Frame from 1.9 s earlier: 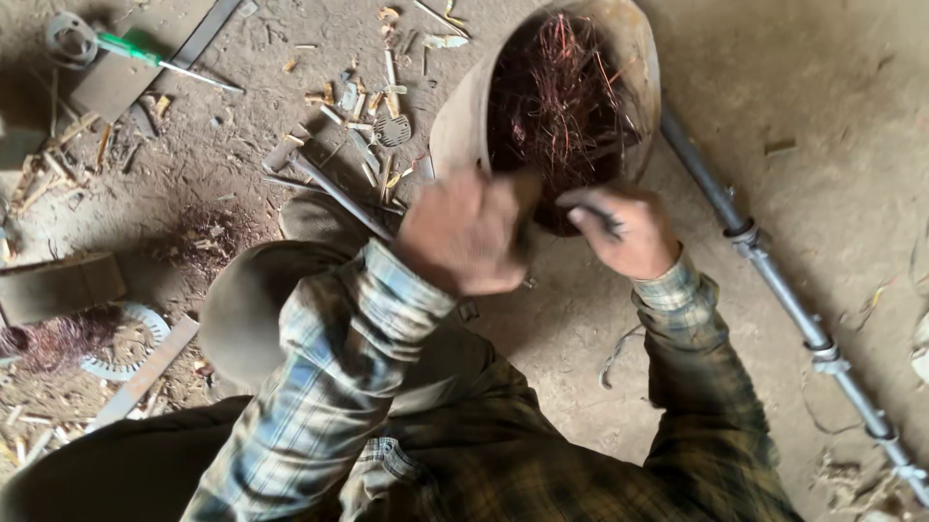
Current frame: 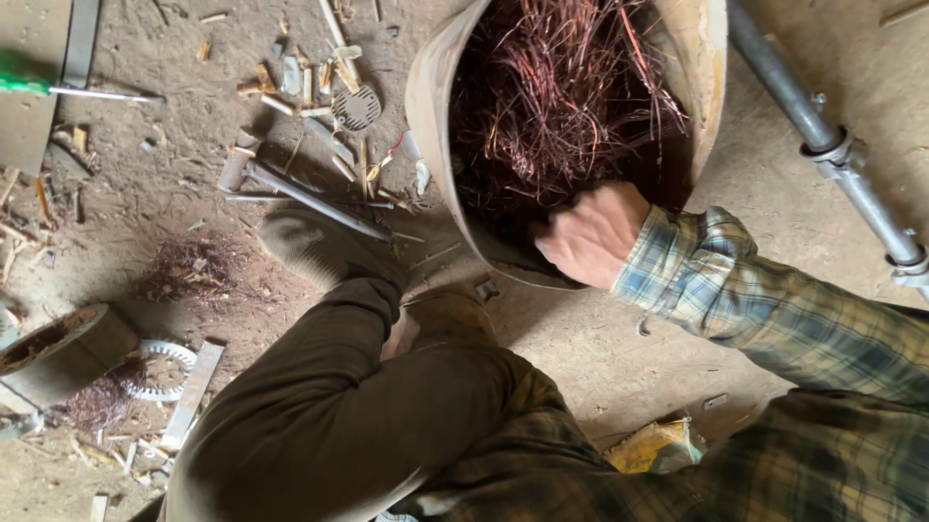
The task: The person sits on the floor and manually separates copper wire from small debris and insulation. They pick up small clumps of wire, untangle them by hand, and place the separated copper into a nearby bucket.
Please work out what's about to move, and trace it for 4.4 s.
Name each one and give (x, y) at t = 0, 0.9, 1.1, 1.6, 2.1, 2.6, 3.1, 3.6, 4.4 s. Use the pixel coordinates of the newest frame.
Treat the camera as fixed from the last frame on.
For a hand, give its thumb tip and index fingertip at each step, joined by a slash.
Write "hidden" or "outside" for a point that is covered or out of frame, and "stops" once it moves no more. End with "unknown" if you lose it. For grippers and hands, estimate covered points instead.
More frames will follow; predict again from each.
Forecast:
tangled clump of copper wire scraps: (189, 271) (189, 271) (189, 271) (189, 271) (189, 271) (216, 208) (199, 221) (174, 232) (198, 221)
right hand: (549, 232)/(579, 243) (625, 133)/(627, 113) (616, 139)/(618, 109) (252, 193)/(178, 156) (262, 202)/(248, 202) (250, 196)/(247, 190) (260, 215)/(265, 204) (243, 216)/(239, 209) (270, 215)/(228, 184)

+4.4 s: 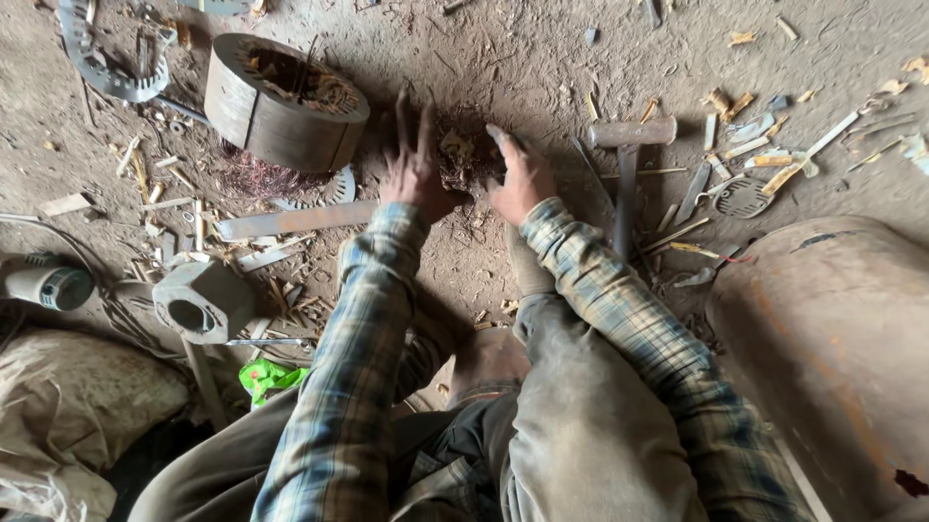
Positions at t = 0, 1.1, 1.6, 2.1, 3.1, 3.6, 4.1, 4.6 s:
small tan insulation scrap: hidden hidden (490, 164) (478, 175) (480, 179) (505, 159) (574, 138) (603, 204)
left hand: (467, 199)/(421, 97) (438, 165)/(440, 128) (473, 184)/(471, 156) (475, 185)/(470, 170) (463, 186)/(465, 187) (451, 189)/(456, 179) (480, 183)/(483, 171) (495, 180)/(504, 171)
right hand: (488, 177)/(493, 122) (511, 165)/(498, 142) (503, 164)/(501, 160) (488, 176)/(486, 172) (497, 165)/(496, 170) (512, 160)/(508, 161) (579, 131)/(576, 133) (615, 191)/(604, 193)

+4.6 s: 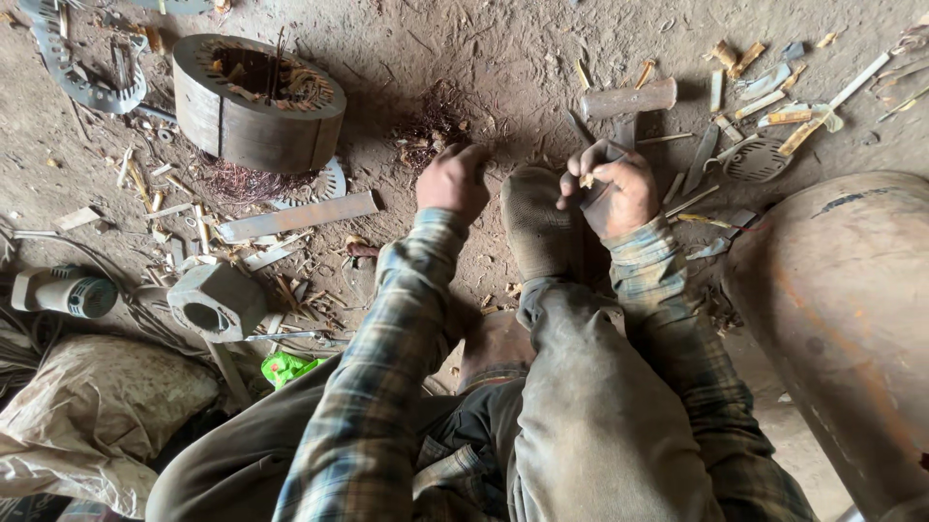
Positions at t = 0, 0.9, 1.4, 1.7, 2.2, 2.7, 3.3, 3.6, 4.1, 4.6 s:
small yellowish insulation scrap with wire: hidden (443, 180) (437, 182) (448, 185) (448, 186) (448, 193) (416, 212) (427, 214) hidden hidden
left hand: (478, 159)/(487, 148) (439, 187)/(437, 175) (433, 184)/(433, 173) (442, 191)/(443, 185) (447, 196)/(450, 194) (444, 203)/(449, 197) (411, 211)/(411, 212) (425, 218)/(425, 216) (562, 231)/(578, 197) (441, 160)/(436, 133)
right hand: (600, 165)/(589, 168) (450, 189)/(454, 169) (450, 191)/(451, 177) (456, 186)/(461, 185) (454, 187)/(459, 180) (453, 192)/(458, 190) (461, 154)/(458, 155) (455, 142)/(462, 139) (604, 170)/(585, 192) (678, 226)/(694, 206)

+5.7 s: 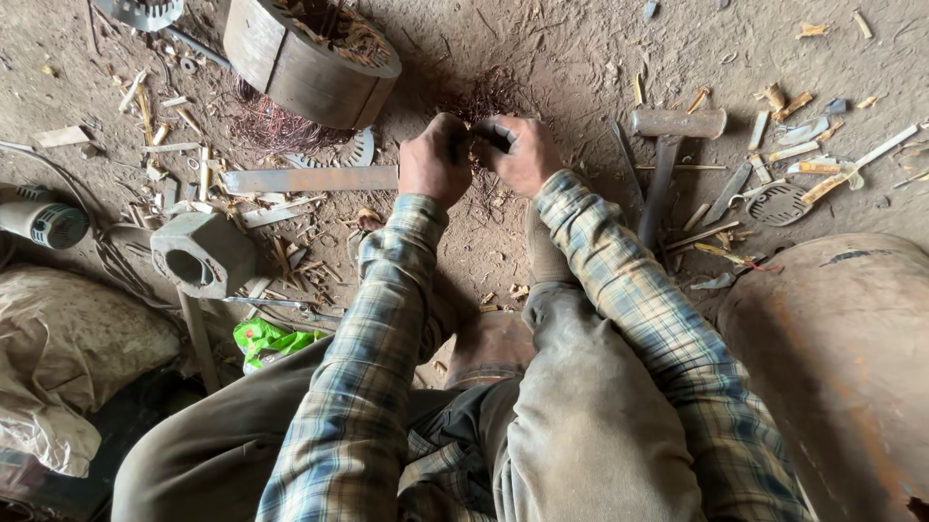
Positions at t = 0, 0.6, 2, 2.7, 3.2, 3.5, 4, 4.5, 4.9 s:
small pale insulation scrap: (472, 133) (499, 141) hidden hidden hidden hidden hidden hidden hidden
short brown insulation sleeve with copper strands: hidden hidden hidden hidden hidden (458, 141) (474, 128) stops
left hand: (463, 135)/(460, 133) (464, 205)/(464, 199) (440, 132)/(422, 120) (447, 158)/(452, 153) (458, 114)/(455, 98) (456, 134)/(460, 125) (458, 130)/(465, 115) (464, 130)/(469, 121) (464, 134)/(469, 133)
right hand: (480, 145)/(475, 132) (498, 157)/(481, 125) (488, 148)/(487, 125) (489, 153)/(487, 152) (710, 170)/(730, 147) (567, 163)/(570, 141) (475, 139)/(482, 117) (481, 142)/(482, 135) (485, 153)/(485, 136)

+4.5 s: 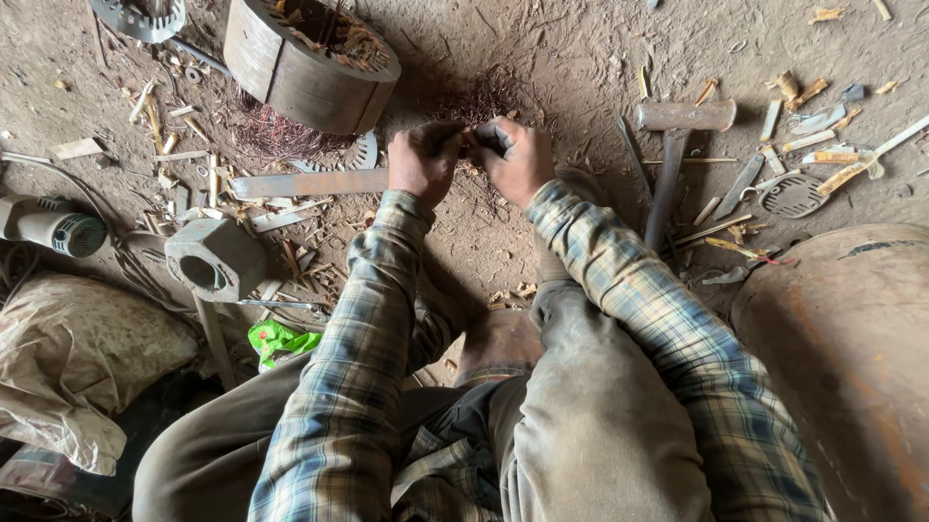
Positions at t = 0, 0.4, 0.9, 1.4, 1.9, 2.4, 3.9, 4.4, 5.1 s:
short brown insulation sleeve with copper strands: (467, 136) (471, 138) (484, 143) (486, 147) (472, 150) (466, 154) (181, 508) outside (201, 518)
left hand: (458, 135)/(462, 126) (457, 139)/(463, 138) (442, 144)/(449, 146) (447, 281)/(442, 266) (466, 156)/(446, 131) (458, 160)/(426, 138) (168, 501)/(93, 472) (151, 518)/(114, 479) outside/(115, 512)
right hand: (475, 147)/(476, 139) (478, 157)/(478, 141) (480, 155)/(481, 151) (490, 165)/(480, 132) (476, 169)/(480, 154) (471, 167)/(475, 150) (200, 502)/(185, 503) outside/(173, 516) (260, 501)/(258, 461)

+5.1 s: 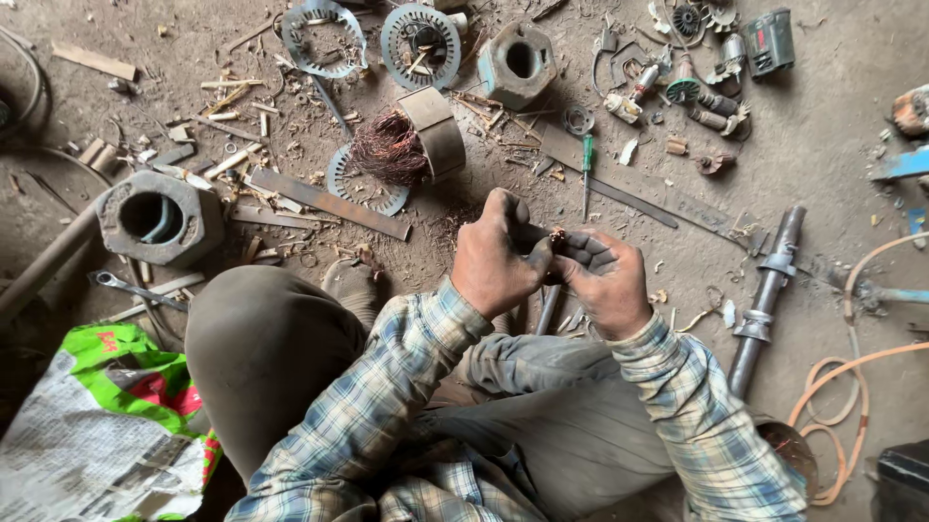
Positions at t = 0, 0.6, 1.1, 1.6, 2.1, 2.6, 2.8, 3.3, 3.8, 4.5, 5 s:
short brown insulation sleeve with copper strands: (557, 238) hidden hidden (755, 451) (728, 442) (727, 441) (731, 443) (725, 443) (723, 442) (709, 445) (714, 442)
left hand: (541, 241)/(516, 216) (841, 422)/(877, 390) (775, 484)/(808, 458) (746, 458)/(765, 444) (713, 437)/(728, 431) (729, 435)/(735, 435) (731, 434)/(739, 431) (725, 434)/(739, 434) (720, 439)/(736, 434) (683, 427)/(706, 418) (710, 431)/(730, 427)
right hand: (554, 257)/(552, 242) (800, 420)/(822, 407) (768, 478)/(765, 473) (741, 452)/(744, 450) (719, 446)/(717, 446) (722, 450)/(731, 442) (718, 448)/(739, 442) (721, 449)/(727, 445) (709, 441)/(728, 440) (711, 450)/(717, 449) (706, 447)/(716, 437)

